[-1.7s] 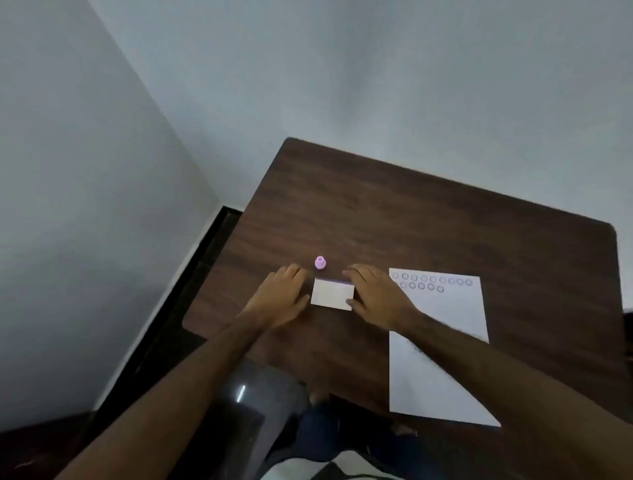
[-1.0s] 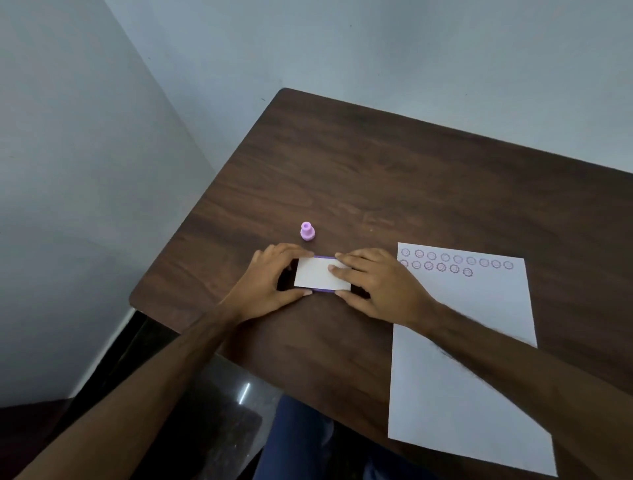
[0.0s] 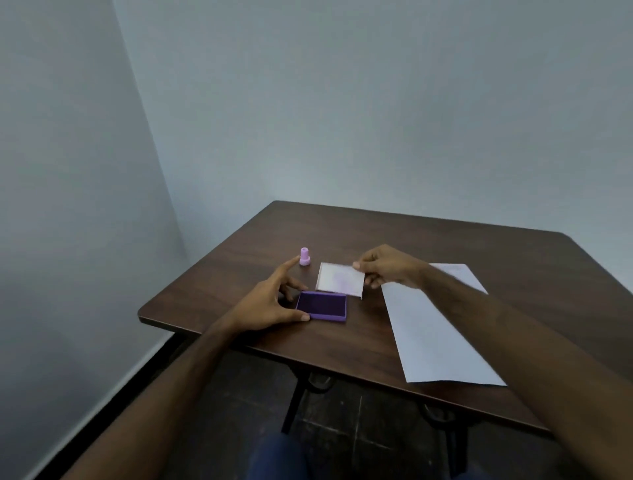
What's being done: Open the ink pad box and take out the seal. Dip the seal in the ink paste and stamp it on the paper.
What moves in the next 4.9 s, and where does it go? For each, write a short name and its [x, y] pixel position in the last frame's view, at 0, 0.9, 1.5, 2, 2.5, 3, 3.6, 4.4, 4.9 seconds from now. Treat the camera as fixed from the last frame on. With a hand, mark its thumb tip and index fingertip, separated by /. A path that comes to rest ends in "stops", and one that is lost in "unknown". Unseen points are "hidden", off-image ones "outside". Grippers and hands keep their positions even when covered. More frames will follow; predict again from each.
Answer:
small pink seal stamp: [305, 255] [303, 254] [306, 262] [324, 253] [325, 284] [331, 300] stops
round pink seal cap: [305, 262] [300, 261] [298, 263] [294, 266] [296, 273] stops
left hand: [311, 315]/[303, 256] [299, 270]/[292, 250] [302, 272]/[291, 265] [298, 270]/[298, 259] [301, 274]/[298, 266] [313, 317]/[309, 278] [313, 314]/[311, 288] stops
right hand: [355, 265]/[355, 275] [300, 254]/[306, 254] [304, 266]/[307, 260] [325, 255]/[326, 250] [321, 282]/[322, 278] [329, 301]/[329, 294] [329, 299]/[335, 301] [327, 302]/[330, 297] [330, 304]/[332, 298]

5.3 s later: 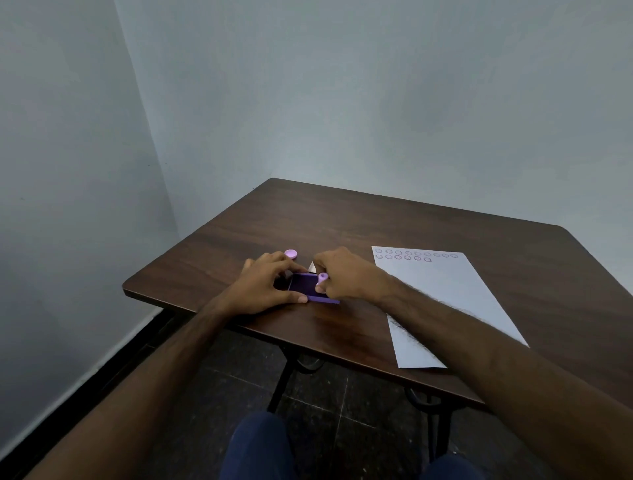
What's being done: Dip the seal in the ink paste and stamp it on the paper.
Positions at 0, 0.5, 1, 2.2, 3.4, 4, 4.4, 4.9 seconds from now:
small pink seal stamp: [322, 282] [405, 238] [450, 266] [449, 303] [443, 308] stops
white paper sheet with stamp marks: [438, 299] [438, 299] [445, 312] [513, 375] [514, 376] [513, 375] [522, 370] [521, 372]
left hand: [305, 295]/[306, 269] [308, 286]/[302, 264] [395, 289]/[402, 278] [429, 319]/[430, 298] [431, 319]/[434, 285] [430, 318]/[432, 295] stops
right hand: [319, 282]/[323, 278] [407, 239]/[399, 240] [455, 265]/[444, 274] [440, 303]/[447, 302] [437, 304]/[443, 305] [435, 307]/[443, 310] [436, 307]/[434, 305] [436, 306]/[435, 304]

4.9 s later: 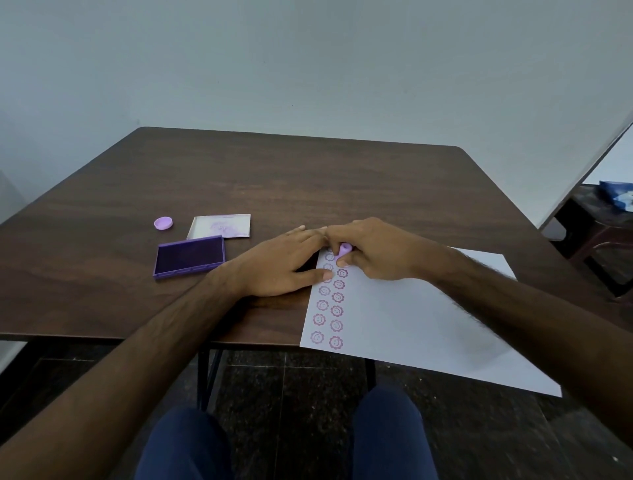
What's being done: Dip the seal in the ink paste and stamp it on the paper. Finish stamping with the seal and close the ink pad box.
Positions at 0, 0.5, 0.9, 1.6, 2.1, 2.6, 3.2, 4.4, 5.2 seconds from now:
small pink seal stamp: [343, 251] [343, 251] [343, 252] [361, 225] [363, 209] [369, 185] [226, 190] [166, 205] [161, 205]
round pink seal cap: [163, 224] [163, 224] [163, 224] [163, 224] [163, 224] [162, 222] [160, 221] [150, 207] [145, 208]
white paper sheet with stamp marks: [422, 303] [422, 303] [422, 303] [418, 309] [373, 295] [350, 263] [358, 256] stops
left hand: [332, 269]/[338, 239] [332, 270]/[339, 243] [332, 270]/[338, 244] [326, 265]/[336, 235] [303, 223]/[322, 197] [196, 201]/[209, 186] [165, 221]/[160, 214] [153, 217]/[150, 201] [157, 219]/[153, 196]
right hand: [337, 253]/[338, 251] [337, 254]/[339, 252] [335, 256]/[333, 252] [358, 220]/[361, 226] [364, 203]/[365, 213] [372, 182]/[371, 186] [229, 187]/[224, 191] [165, 200]/[163, 202] [148, 214]/[157, 202]

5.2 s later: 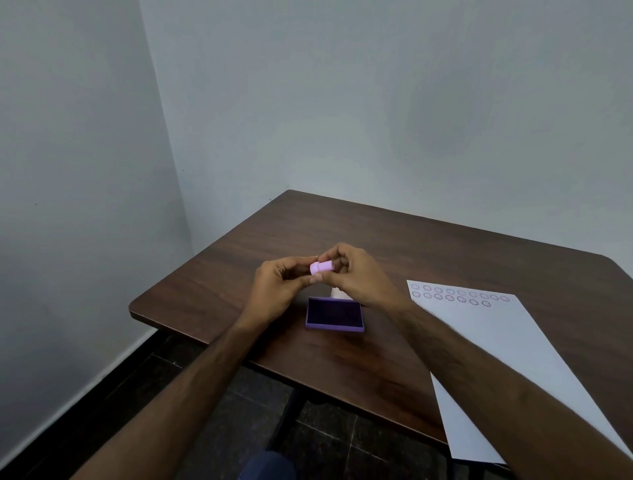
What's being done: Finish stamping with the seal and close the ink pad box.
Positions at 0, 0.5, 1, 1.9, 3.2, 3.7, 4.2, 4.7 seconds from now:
white ink pad lid: [339, 294] [339, 294] [339, 294] [355, 248] [336, 287] [337, 304] [337, 312] [336, 310]
small pink seal stamp: [323, 267] [292, 269] [298, 268] hidden hidden [299, 272] stops
round pink seal cap: [314, 268] [296, 276] [299, 277] hidden hidden [298, 280] stops
left hand: [318, 278]/[318, 258] [296, 265]/[295, 263] [308, 268]/[310, 260] [331, 244]/[332, 235] [305, 290]/[308, 277] [296, 307]/[315, 300] [321, 325]/[323, 304] [321, 323]/[323, 303]
right hand: [314, 273]/[320, 264] [311, 266]/[310, 259] [388, 278]/[385, 277] [382, 257]/[384, 240] [366, 284]/[362, 280] [373, 312]/[361, 304] [360, 327]/[355, 310] [356, 323]/[348, 304]

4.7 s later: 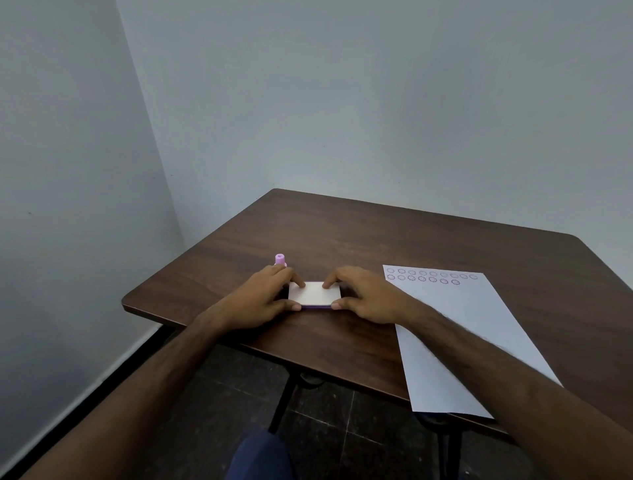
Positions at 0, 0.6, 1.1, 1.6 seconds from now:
white paper sheet with stamp marks: [458, 329] [458, 329] [448, 316] [449, 311]
left hand: [300, 306]/[302, 288] [396, 316]/[394, 292] [418, 310]/[418, 282] [424, 305]/[417, 279]
right hand: [333, 304]/[325, 287] [429, 306]/[427, 287] [438, 306]/[444, 285] [441, 302]/[446, 286]

